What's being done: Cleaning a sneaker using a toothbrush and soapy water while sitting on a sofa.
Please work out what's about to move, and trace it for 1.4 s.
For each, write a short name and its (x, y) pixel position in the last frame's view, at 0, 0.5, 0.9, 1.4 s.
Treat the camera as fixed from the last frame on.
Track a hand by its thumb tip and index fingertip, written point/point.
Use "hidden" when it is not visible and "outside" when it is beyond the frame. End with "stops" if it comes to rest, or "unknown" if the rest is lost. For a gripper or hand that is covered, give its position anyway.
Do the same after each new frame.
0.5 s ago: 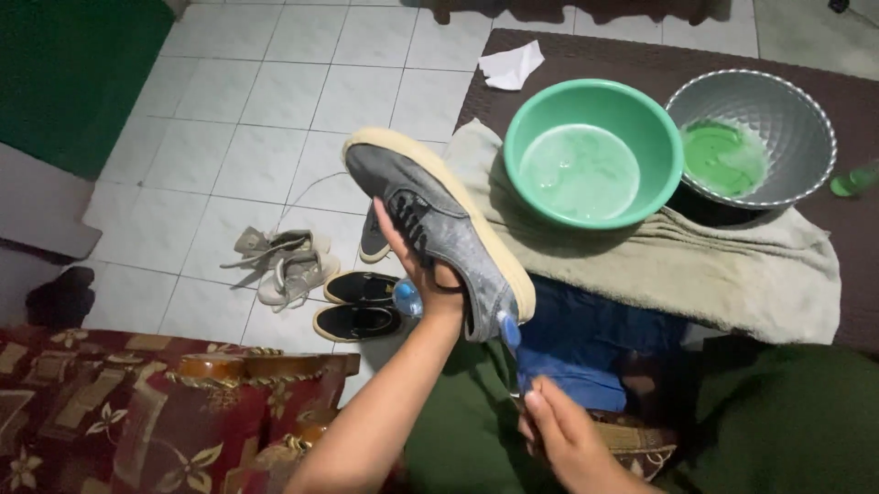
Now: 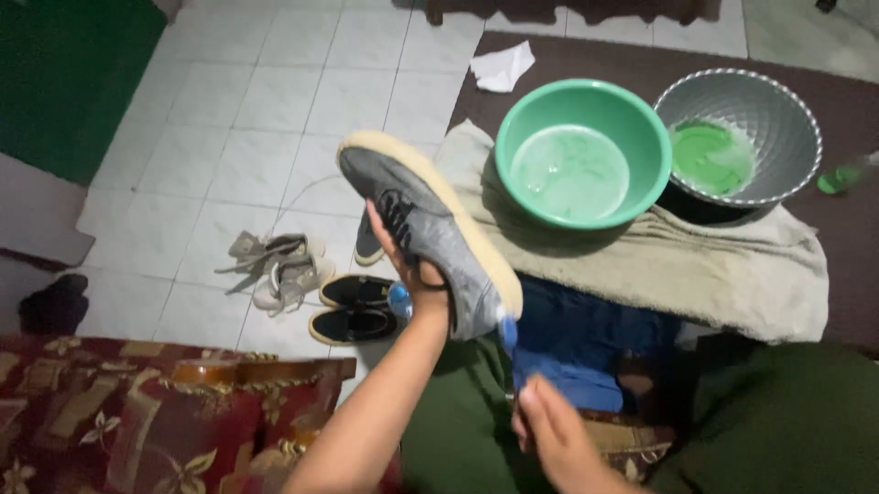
gray lace-up sneaker with cream sole: (431, 231) (448, 232) (436, 219) (439, 213)
blue toothbrush: (514, 360) (510, 338) (501, 376) (499, 350)
left hand: (412, 223)/(366, 205) (448, 272)/(379, 204) (457, 292)/(373, 193) (460, 270)/(376, 193)
right hand: (524, 389)/(528, 417) (519, 380)/(517, 404) (515, 404)/(501, 420) (514, 389)/(512, 412)

